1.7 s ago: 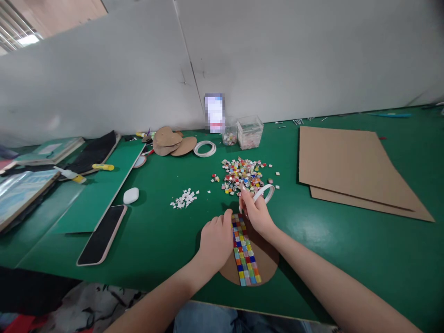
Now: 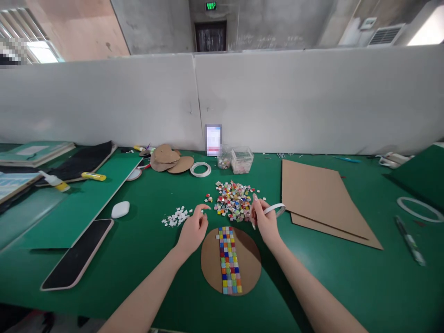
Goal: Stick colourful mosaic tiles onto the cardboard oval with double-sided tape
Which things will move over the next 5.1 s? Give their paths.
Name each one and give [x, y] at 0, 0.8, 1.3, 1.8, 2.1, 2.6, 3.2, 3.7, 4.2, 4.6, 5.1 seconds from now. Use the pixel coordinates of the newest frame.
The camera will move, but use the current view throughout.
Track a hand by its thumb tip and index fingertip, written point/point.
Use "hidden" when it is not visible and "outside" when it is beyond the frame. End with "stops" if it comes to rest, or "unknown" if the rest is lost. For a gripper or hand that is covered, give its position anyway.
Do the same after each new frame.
white double-sided tape roll: [273, 210] [268, 207] [268, 205] [273, 205] [266, 206] [261, 212] [257, 215] [252, 218] [260, 215] [256, 214] [256, 215]
left hand: [206, 215]/[209, 210] [216, 208]/[217, 203] [226, 206]/[224, 201] [223, 206]/[222, 202] [220, 204]/[224, 198] [212, 196]/[215, 195] [211, 207]/[208, 210] [219, 216]/[207, 219] [234, 204]/[228, 221] [239, 214]/[232, 224] [230, 209]/[220, 220]
right hand: [254, 198]/[254, 213] [250, 199]/[245, 204] [254, 195]/[259, 214] [257, 195]/[257, 206] [249, 199]/[253, 212] [250, 198]/[247, 214] [244, 203]/[243, 219] [239, 209]/[235, 226] [236, 214]/[241, 226] [236, 219]/[238, 227] [240, 212]/[239, 223]

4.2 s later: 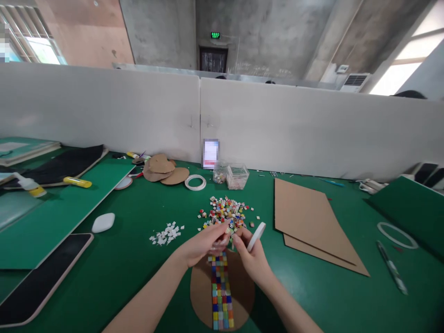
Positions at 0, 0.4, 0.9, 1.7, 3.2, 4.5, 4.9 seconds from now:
white double-sided tape roll: [256, 237] [252, 235] [251, 236] [254, 228] hidden [247, 238] [239, 244]
left hand: [232, 224]/[224, 243] [236, 235]/[228, 246] [227, 229]/[216, 241] [202, 215]/[198, 225] [194, 215]/[188, 224] [216, 217]/[212, 227] [227, 231]/[228, 233]
right hand: [232, 235]/[237, 247] [231, 239]/[233, 249] [236, 232]/[234, 244] [243, 227]/[238, 228] unknown

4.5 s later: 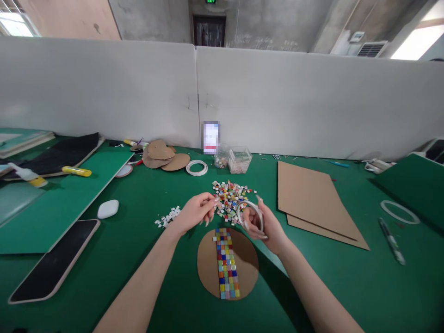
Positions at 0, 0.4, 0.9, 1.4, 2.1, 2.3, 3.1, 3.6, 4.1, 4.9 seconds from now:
white double-sided tape roll: [250, 218] [243, 225] [242, 221] [242, 232] [243, 234] [243, 234] [247, 222] [237, 216] [226, 205] [231, 211]
left hand: [219, 200]/[215, 209] [230, 212]/[231, 215] [228, 205]/[226, 208] [240, 218]/[244, 202] [239, 229]/[245, 207] [240, 225]/[246, 209] [240, 217]/[251, 209] [230, 211]/[238, 203] [218, 203]/[225, 194] [224, 208]/[233, 201]
right hand: [255, 200]/[249, 223] [242, 213]/[241, 234] [242, 210]/[234, 222] [237, 215]/[242, 234] [237, 220]/[243, 239] [237, 218]/[241, 235] [242, 218]/[235, 222] [233, 215]/[225, 216] [221, 206]/[214, 209] [228, 209]/[222, 217]

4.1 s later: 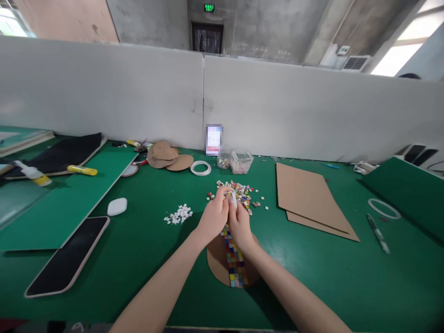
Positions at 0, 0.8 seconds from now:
left hand: [227, 199]/[233, 191] [232, 203]/[240, 197]
right hand: [230, 201]/[222, 204] [237, 204]/[230, 212]

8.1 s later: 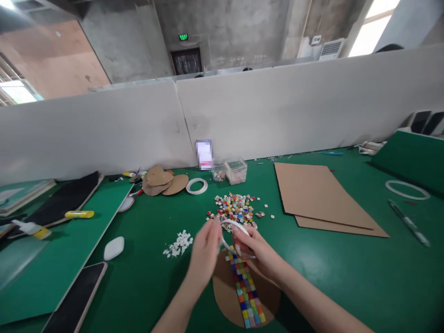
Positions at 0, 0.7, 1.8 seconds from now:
left hand: [217, 223]/[223, 235] [237, 244]/[239, 256] [231, 243]/[236, 256]
right hand: [235, 229]/[241, 243] [237, 231]/[243, 255] [236, 241]/[236, 257]

